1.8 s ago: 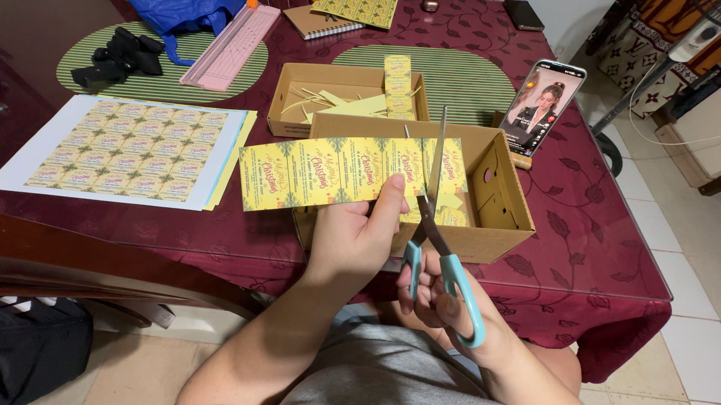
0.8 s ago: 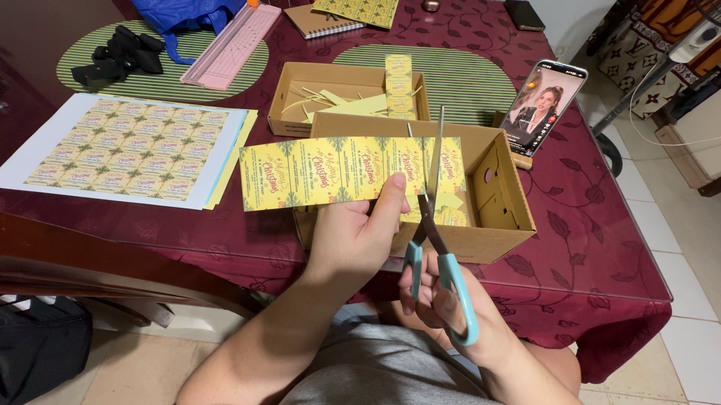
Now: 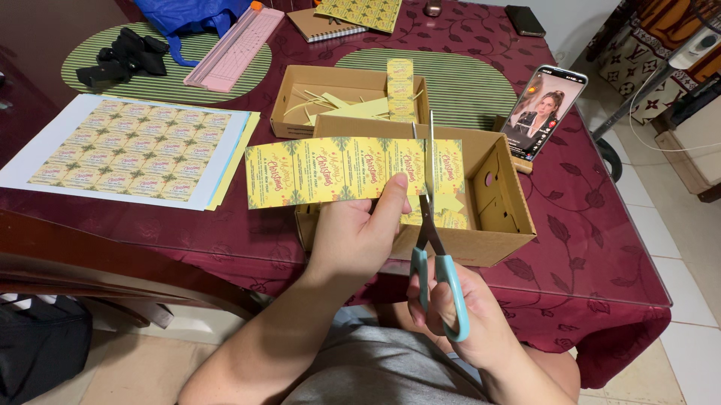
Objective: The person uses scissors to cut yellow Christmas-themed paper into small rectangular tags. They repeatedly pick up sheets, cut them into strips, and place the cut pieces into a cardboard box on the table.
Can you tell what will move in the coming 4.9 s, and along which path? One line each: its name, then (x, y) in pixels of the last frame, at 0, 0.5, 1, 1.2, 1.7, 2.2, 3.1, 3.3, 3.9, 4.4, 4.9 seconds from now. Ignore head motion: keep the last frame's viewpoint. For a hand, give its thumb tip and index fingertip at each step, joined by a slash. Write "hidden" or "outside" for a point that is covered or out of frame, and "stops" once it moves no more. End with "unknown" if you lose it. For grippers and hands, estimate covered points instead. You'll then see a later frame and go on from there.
scissors with light blue handles: (429, 228) (428, 227) (428, 226) (435, 223) (485, 146) (457, 186) (428, 222) stops
yellow Christmas tag strip: (355, 170) (355, 169) (359, 167) (341, 166) (355, 177) (345, 158) (375, 166) stops
left hand: (401, 183)/(404, 212) (402, 181)/(404, 212) (402, 180)/(404, 211) (403, 180)/(406, 210) (403, 194)/(403, 225) (369, 163)/(380, 193) (399, 173)/(409, 191) (401, 173)/(412, 177) stops
right hand: (445, 286)/(415, 292) (440, 281)/(418, 291) (433, 275)/(423, 295) (437, 262)/(421, 287) (452, 197)/(453, 208) (461, 244)/(433, 249) (459, 298)/(404, 277) stops

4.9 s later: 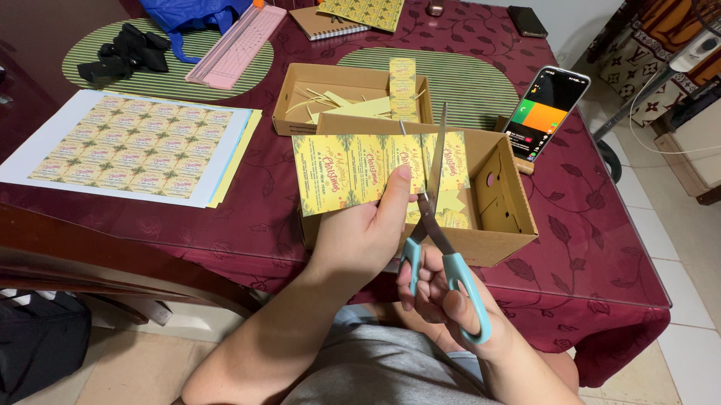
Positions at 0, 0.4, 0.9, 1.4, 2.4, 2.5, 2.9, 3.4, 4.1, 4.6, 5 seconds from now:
scissors with light blue handles: (428, 222) (429, 221) (428, 222) (428, 222) (426, 225) (425, 225) (424, 226) (423, 226) (496, 156) (427, 235) (423, 227)
yellow Christmas tag strip: (381, 168) (381, 167) (380, 169) (380, 169) (379, 168) (378, 168) (378, 167) (359, 166) (396, 189) (372, 157) (399, 170)
left hand: (403, 173)/(415, 180) (403, 174)/(414, 181) (404, 174)/(417, 179) (405, 174)/(415, 179) (403, 176)/(413, 181) (404, 174)/(414, 179) (404, 174)/(414, 176) (402, 172)/(410, 176) (394, 197)/(396, 218) (374, 163)/(384, 163) (396, 184)/(408, 184)
right hand: (462, 300)/(403, 277) (461, 301)/(403, 277) (461, 301)/(402, 277) (460, 302)/(401, 278) (446, 281)/(415, 289) (442, 281)/(415, 289) (431, 278)/(414, 292) (419, 273)/(416, 291) (459, 211)/(462, 221) (446, 324)/(396, 285) (457, 311)/(401, 282)

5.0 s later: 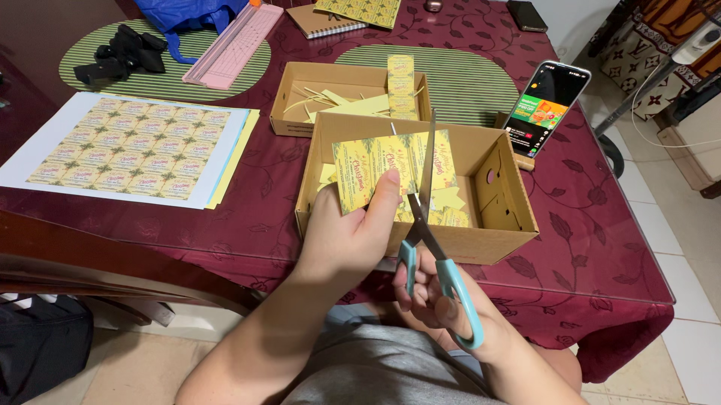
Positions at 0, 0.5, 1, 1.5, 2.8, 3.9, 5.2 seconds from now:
scissors with light blue handles: (420, 224) (422, 226) (422, 227) (421, 226) (418, 226) (495, 149) (419, 225)
yellow Christmas tag strip: (394, 166) (399, 171) (398, 173) (396, 172) (392, 168) (416, 189) (413, 166)
left hand: (392, 180)/(405, 180) (396, 181)/(406, 189) (396, 182)/(405, 191) (396, 182)/(406, 188) (392, 178)/(408, 175) (391, 189)/(404, 209) (389, 173)/(384, 203)
right hand: (455, 310)/(399, 280) (457, 310)/(398, 279) (457, 310)/(397, 280) (455, 308)/(397, 279) (427, 282)/(411, 291) (457, 204)/(462, 222) (454, 312)/(397, 281)

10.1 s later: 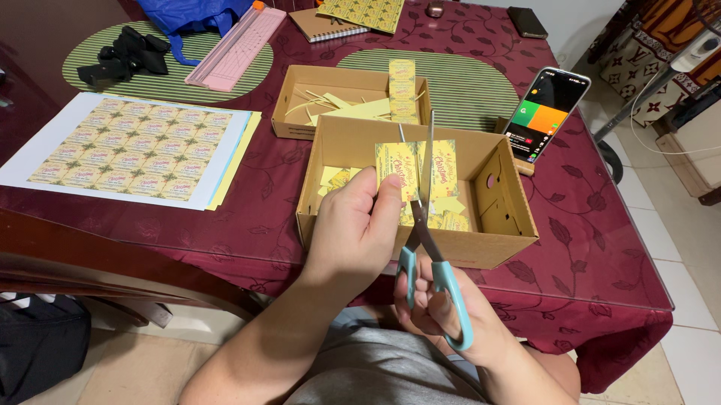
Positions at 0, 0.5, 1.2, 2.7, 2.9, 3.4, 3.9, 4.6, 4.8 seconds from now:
scissors with light blue handles: (420, 228) (419, 229) (415, 229) (469, 146) (454, 137) (440, 150) (454, 142) (456, 149) (459, 160)
yellow Christmas tag strip: (402, 97) (402, 97) (402, 97) (402, 97) (402, 97) (402, 108) outside (378, 126) (383, 133)
left hand: (395, 179)/(387, 208) (395, 177)/(394, 202) (393, 175)/(392, 201) (384, 99)/(385, 103) (391, 96)/(396, 97) (391, 105)/(399, 101) (399, 13)/outside (382, 125)/(379, 110) (390, 136)/(379, 120)
right hand: (451, 301)/(401, 296) (438, 290)/(405, 290) (421, 278)/(407, 298) (477, 178)/(474, 198) (457, 170)/(458, 195) (451, 192)/(453, 205) (468, 187)/(460, 193) (472, 187)/(504, 183) (464, 196)/(493, 202)

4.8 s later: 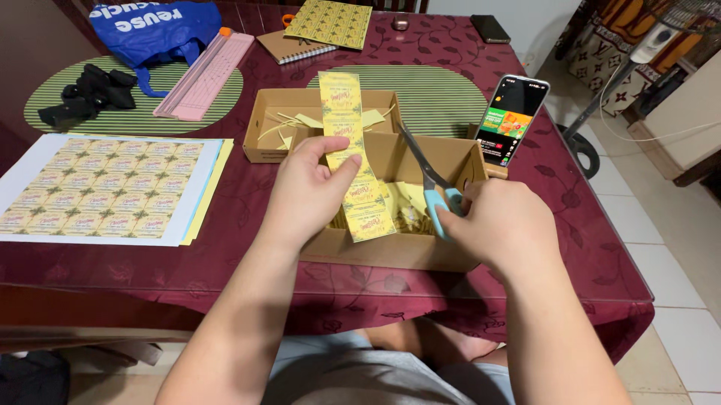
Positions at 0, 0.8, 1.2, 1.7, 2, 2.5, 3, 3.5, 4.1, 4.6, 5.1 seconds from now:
scissors with light blue handles: (430, 177) (429, 187) (425, 183) (424, 184) (424, 184) (424, 184) (424, 184) (423, 180) (466, 159) (461, 158) (438, 208)
yellow Christmas tag strip: (350, 158) (350, 160) (352, 163) (358, 166) (358, 165) (355, 164) (355, 163) (356, 162) (333, 176) (330, 218) (301, 177)
left hand: (356, 161)/(345, 144) (360, 162)/(347, 145) (361, 165)/(347, 147) (357, 168)/(358, 151) (357, 170)/(359, 152) (349, 169)/(355, 149) (353, 173)/(351, 150) (347, 173)/(282, 115) (331, 181)/(335, 174) (362, 219)/(363, 222) (331, 166)/(342, 177)
right hand: (438, 213)/(468, 217) (436, 232)/(470, 225) (431, 229)/(459, 210) (514, 168)/(504, 132) (506, 169)/(490, 140) (505, 169)/(506, 150) (438, 219)/(466, 199) (437, 223)/(455, 192) (479, 220)/(467, 191) (442, 217)/(456, 165) (428, 274)/(428, 231)

